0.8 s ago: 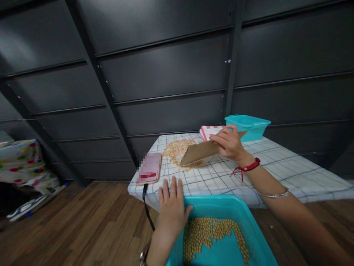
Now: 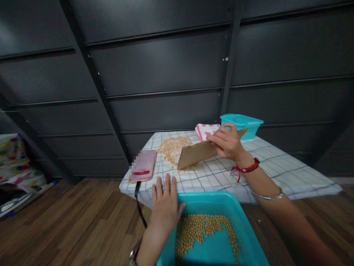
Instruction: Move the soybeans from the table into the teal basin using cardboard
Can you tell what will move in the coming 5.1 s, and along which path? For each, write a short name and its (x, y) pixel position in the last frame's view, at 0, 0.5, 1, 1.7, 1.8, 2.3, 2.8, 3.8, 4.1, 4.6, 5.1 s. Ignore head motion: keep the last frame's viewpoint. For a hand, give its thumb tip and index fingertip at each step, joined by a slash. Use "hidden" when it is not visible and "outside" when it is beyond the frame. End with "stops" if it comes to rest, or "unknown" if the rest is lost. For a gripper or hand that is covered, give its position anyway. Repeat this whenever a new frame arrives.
brown cardboard piece: (206, 150) (206, 149) (209, 150) (209, 158) (211, 161) (218, 159) (219, 161) (225, 162) (226, 165) stops
right hand: (212, 141)/(204, 141) (210, 139)/(205, 139) (212, 140)/(207, 142) (214, 151)/(210, 154) (216, 154)/(211, 157) (224, 152)/(220, 155) (225, 153)/(223, 155) (228, 155)/(226, 157) (232, 158)/(229, 161) stops

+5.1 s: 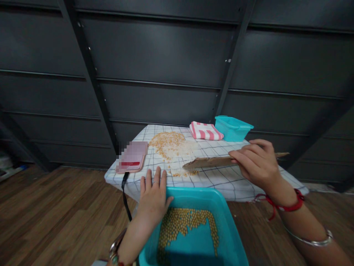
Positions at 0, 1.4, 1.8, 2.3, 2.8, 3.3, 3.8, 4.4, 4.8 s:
brown cardboard piece: (226, 160) (231, 178) (235, 174) (246, 178) (248, 181) (248, 186) (242, 177) (236, 173) (234, 178)
right hand: (232, 155)/(228, 157) (241, 170)/(235, 172) (246, 169)/(240, 170) (258, 172)/(253, 173) (261, 175)/(255, 178) (263, 181)/(256, 184) (255, 173)/(248, 175) (246, 168)/(240, 170) (248, 171)/(241, 172)

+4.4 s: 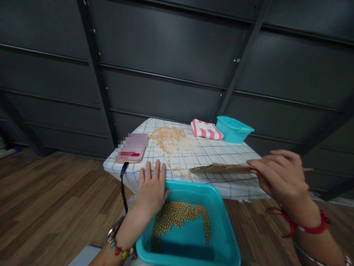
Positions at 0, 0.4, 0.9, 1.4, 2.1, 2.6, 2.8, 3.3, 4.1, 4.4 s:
brown cardboard piece: (241, 169) (239, 173) (242, 173) (241, 176) (245, 175) (247, 169) (247, 168) (241, 170) (243, 169) (242, 165)
right hand: (251, 165)/(246, 166) (253, 167)/(247, 168) (257, 168)/(252, 168) (257, 170)/(251, 171) (259, 170)/(251, 173) (258, 164)/(253, 166) (258, 164)/(251, 166) (252, 165)/(245, 167) (254, 164)/(249, 167) (251, 161)/(246, 162)

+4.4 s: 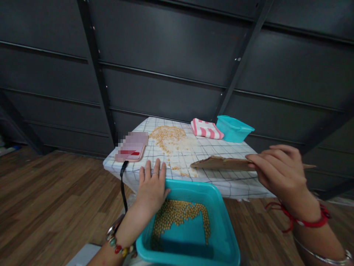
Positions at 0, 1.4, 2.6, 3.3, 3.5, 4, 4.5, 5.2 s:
brown cardboard piece: (241, 164) (247, 170) (246, 174) (245, 166) (259, 161) (252, 163) (251, 164) (253, 166)
right hand: (250, 160)/(245, 160) (260, 168)/(253, 170) (259, 171)/(252, 173) (258, 160)/(251, 161) (270, 156)/(263, 158) (264, 158)/(258, 159) (263, 160)/(258, 160) (265, 161)/(258, 162)

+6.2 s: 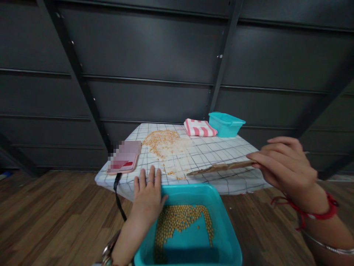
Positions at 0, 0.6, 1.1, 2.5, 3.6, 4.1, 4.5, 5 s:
brown cardboard piece: (238, 165) (231, 163) (234, 167) (242, 168) (226, 173) (222, 172) (223, 178) (219, 180)
right hand: (252, 159)/(245, 161) (239, 158)/(232, 159) (247, 162)/(241, 164) (252, 163)/(246, 164) (235, 165)/(229, 167) (232, 163)/(225, 165) (235, 168)/(225, 170) (229, 170)/(220, 172)

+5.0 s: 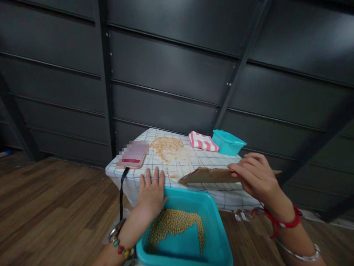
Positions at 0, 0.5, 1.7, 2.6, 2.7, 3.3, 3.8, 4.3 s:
brown cardboard piece: (224, 175) (226, 180) (224, 187) (225, 180) (227, 181) (226, 182) (224, 181) (228, 174)
left hand: (161, 194)/(163, 172) (163, 197)/(164, 173) (161, 203)/(162, 175) (164, 196)/(164, 172) stops
right hand: (232, 170)/(226, 169) (233, 174)/(230, 174) (234, 181)/(228, 181) (233, 178)/(227, 177) (235, 178)/(231, 177) (234, 179)/(230, 178) (233, 176)/(228, 175) (232, 169)/(228, 168)

